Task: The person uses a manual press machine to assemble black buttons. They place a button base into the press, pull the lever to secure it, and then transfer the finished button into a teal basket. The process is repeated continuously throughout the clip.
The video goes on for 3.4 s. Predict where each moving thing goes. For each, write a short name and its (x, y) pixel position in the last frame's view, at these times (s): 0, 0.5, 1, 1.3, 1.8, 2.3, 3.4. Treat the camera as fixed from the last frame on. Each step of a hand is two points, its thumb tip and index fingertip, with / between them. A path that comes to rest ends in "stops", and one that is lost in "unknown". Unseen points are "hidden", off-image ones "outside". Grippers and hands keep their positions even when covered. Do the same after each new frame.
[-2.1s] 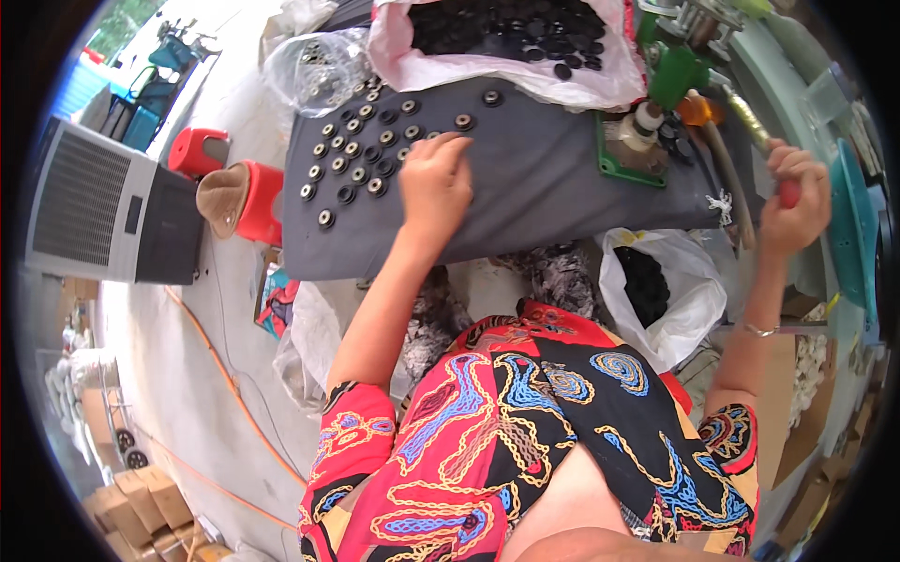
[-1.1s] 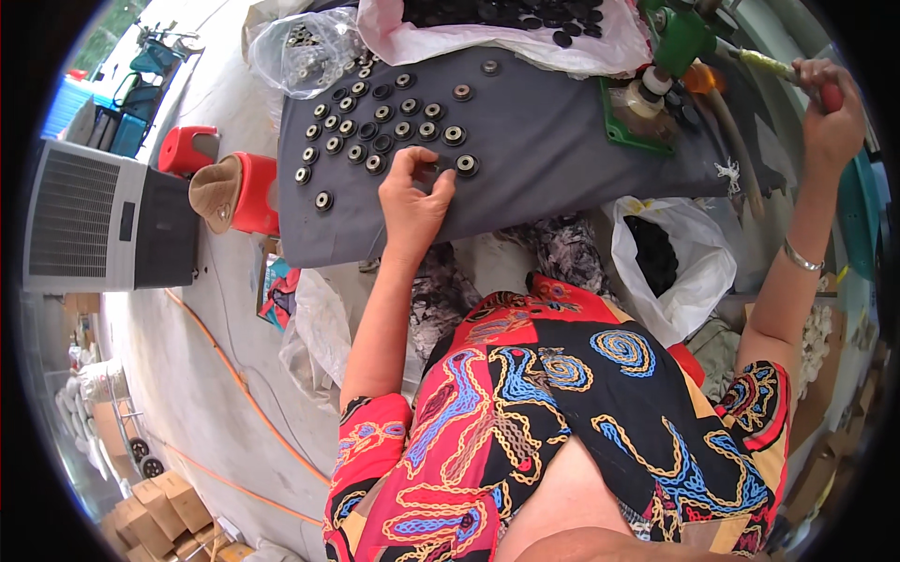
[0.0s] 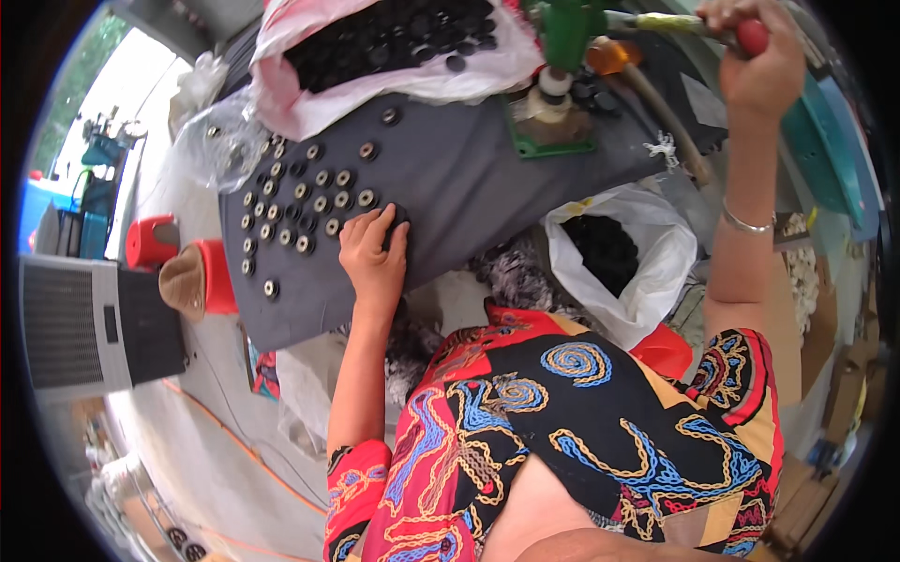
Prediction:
press lever with red knob: (678, 24) (688, 30) (680, 39) (681, 48) (670, 78) (672, 4) (676, 0)
black button cap: (397, 216) (551, 100) (548, 98) (548, 97) hidden hidden hidden
black button with metal center: (399, 221) (545, 106) (542, 103) (543, 103) hidden hidden hidden
left hand: (403, 221)/(392, 202) (551, 113)/(534, 81) (554, 108)/(536, 74) (556, 105)/(534, 72) (496, 135)/(494, 110) (452, 69)/(453, 55) (483, 60)/(480, 62)
right hand: (769, 6)/(743, 14) (778, 17)/(755, 35) (767, 39)/(744, 48) (747, 63)/(733, 62) (723, 136)/(712, 138) unknown

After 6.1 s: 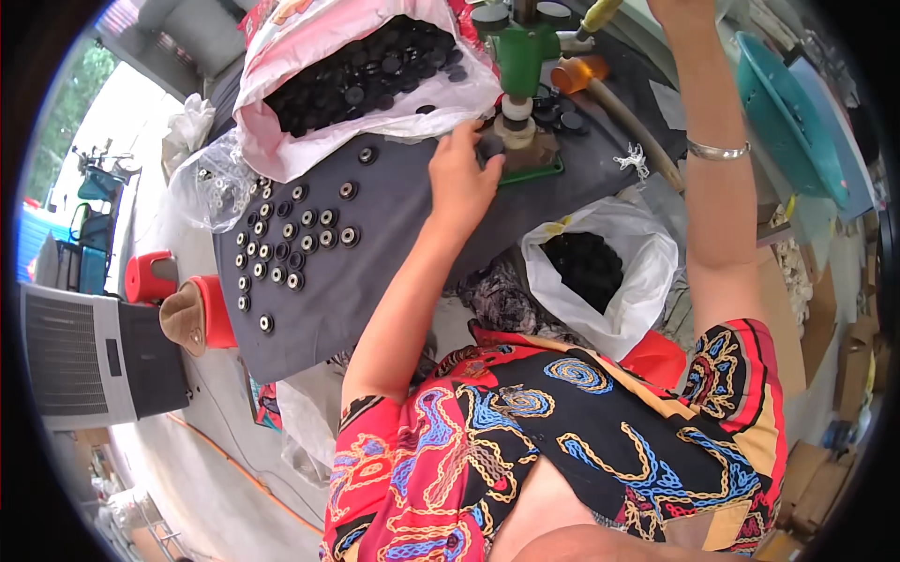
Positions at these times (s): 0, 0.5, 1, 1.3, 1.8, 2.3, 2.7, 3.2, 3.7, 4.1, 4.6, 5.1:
press lever with red knob: (602, 11) (624, 37) (626, 97) (625, 28) (621, 21) (617, 14) (615, 13) (613, 10) (615, 15) (616, 10) (631, 17) (626, 17)
black button: (488, 145) (512, 124) hidden hidden hidden hidden hidden hidden hidden hidden hidden hidden
left hand: (491, 165)/(470, 129) (522, 131)/(496, 93) (415, 156)/(416, 141) (399, 122)/(396, 102) (400, 115)/(403, 110) (344, 103)/(343, 79) (383, 98)/(395, 87) (353, 99)/(361, 88) (374, 114)/(371, 98) (340, 90)/(335, 63) (363, 111)/(376, 90) (363, 81)/(367, 70)
right hand: outside (716, 6)/(690, 14) (683, 137)/(667, 138) outside outside outside outside outside outside outside outside outside

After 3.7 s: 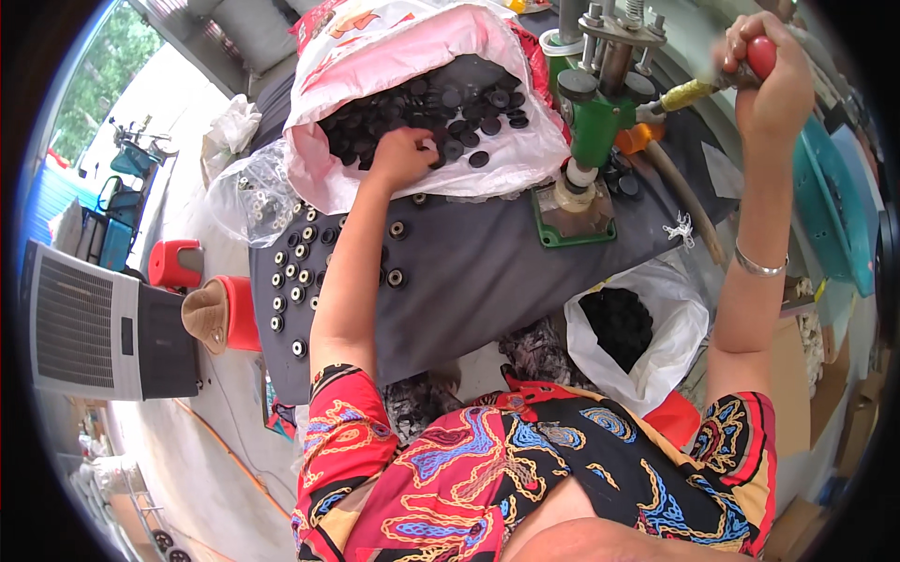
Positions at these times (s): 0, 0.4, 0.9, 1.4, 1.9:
left hand: (423, 150)/(421, 133) (388, 118)/(384, 88) (411, 145)/(426, 123) (414, 113)/(418, 102) (449, 105)/(449, 90)

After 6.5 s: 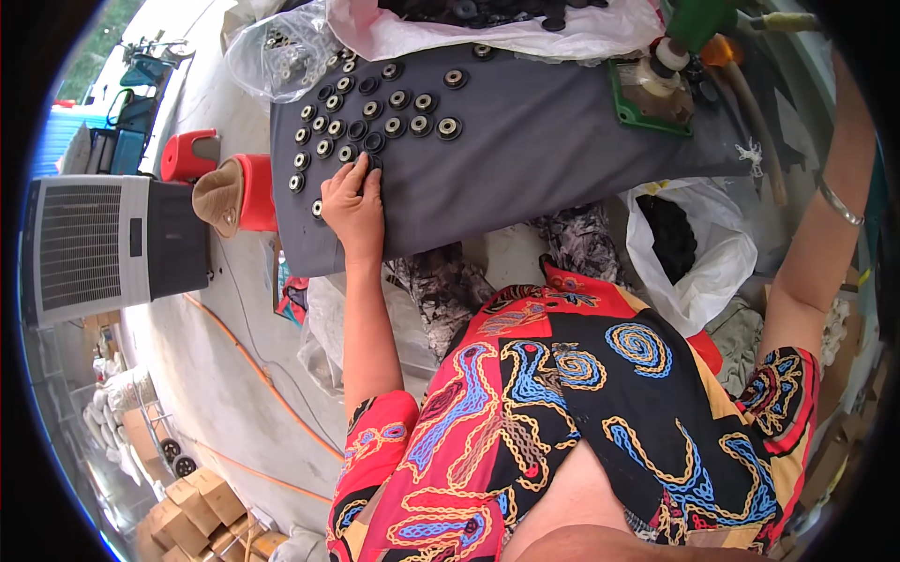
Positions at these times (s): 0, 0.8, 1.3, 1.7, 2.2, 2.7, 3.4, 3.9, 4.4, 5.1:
press lever with red knob: hidden hidden hidden (798, 28) (807, 50) (778, 94) hidden hidden hidden outside
black button with metal center: (371, 163) (382, 154) (475, 125) (636, 76) (645, 69) hidden hidden hidden hidden hidden
left hand: (376, 173)/(364, 155) (383, 166)/(371, 146) (478, 136)/(454, 101) (640, 93)/(627, 48) (653, 80)/(636, 33) (518, 111)/(520, 86) (380, 160)/(377, 141) (385, 164)/(378, 146) (380, 179)/(378, 163) (379, 187)/(373, 170)

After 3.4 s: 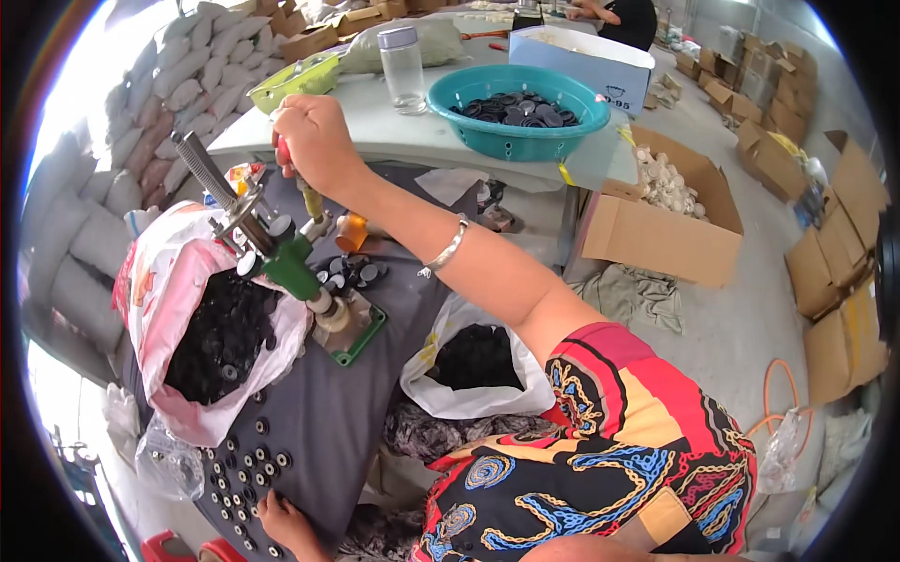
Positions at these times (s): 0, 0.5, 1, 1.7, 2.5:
press lever with red knob: (308, 194) (306, 194) (298, 193) (275, 203) (285, 196)
left hand: (284, 504)/(270, 494) (286, 505)/(272, 498) (294, 515)/(283, 507) stops
right hand: (283, 120)/(283, 150) (276, 127)/(276, 152) (261, 114)/(263, 140) (245, 123)/(252, 142) (444, 21)/(417, 45)

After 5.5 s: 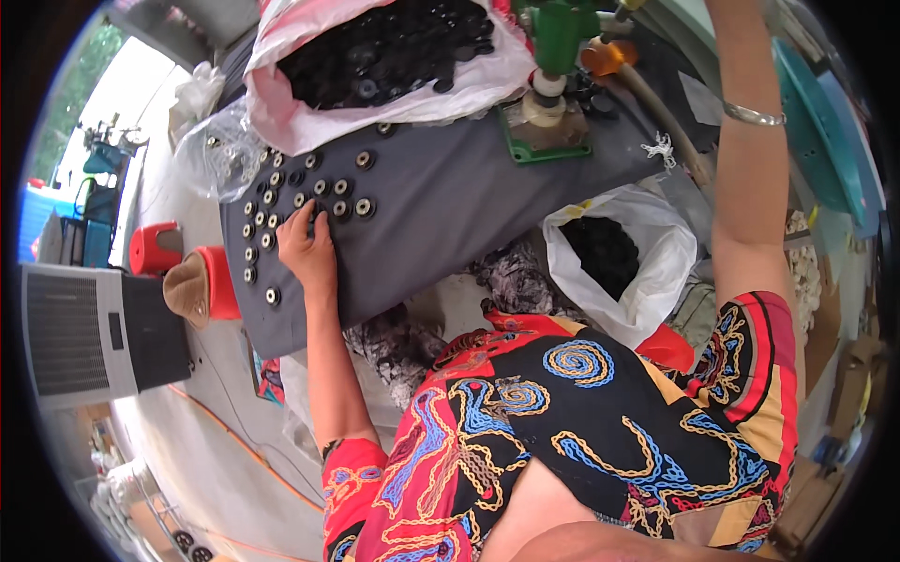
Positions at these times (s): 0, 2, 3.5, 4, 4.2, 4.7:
press lever with red knob: (630, 4) (694, 10) outside (643, 5) (643, 8) (643, 19)
black button with metal center: (273, 295) hidden hidden (328, 257) (330, 257) (422, 183)
left hand: (324, 215)/(314, 200) (334, 228)/(322, 213) (298, 275)/(285, 259) (337, 254)/(327, 238) (342, 256)/(334, 240) (430, 188)/(410, 156)

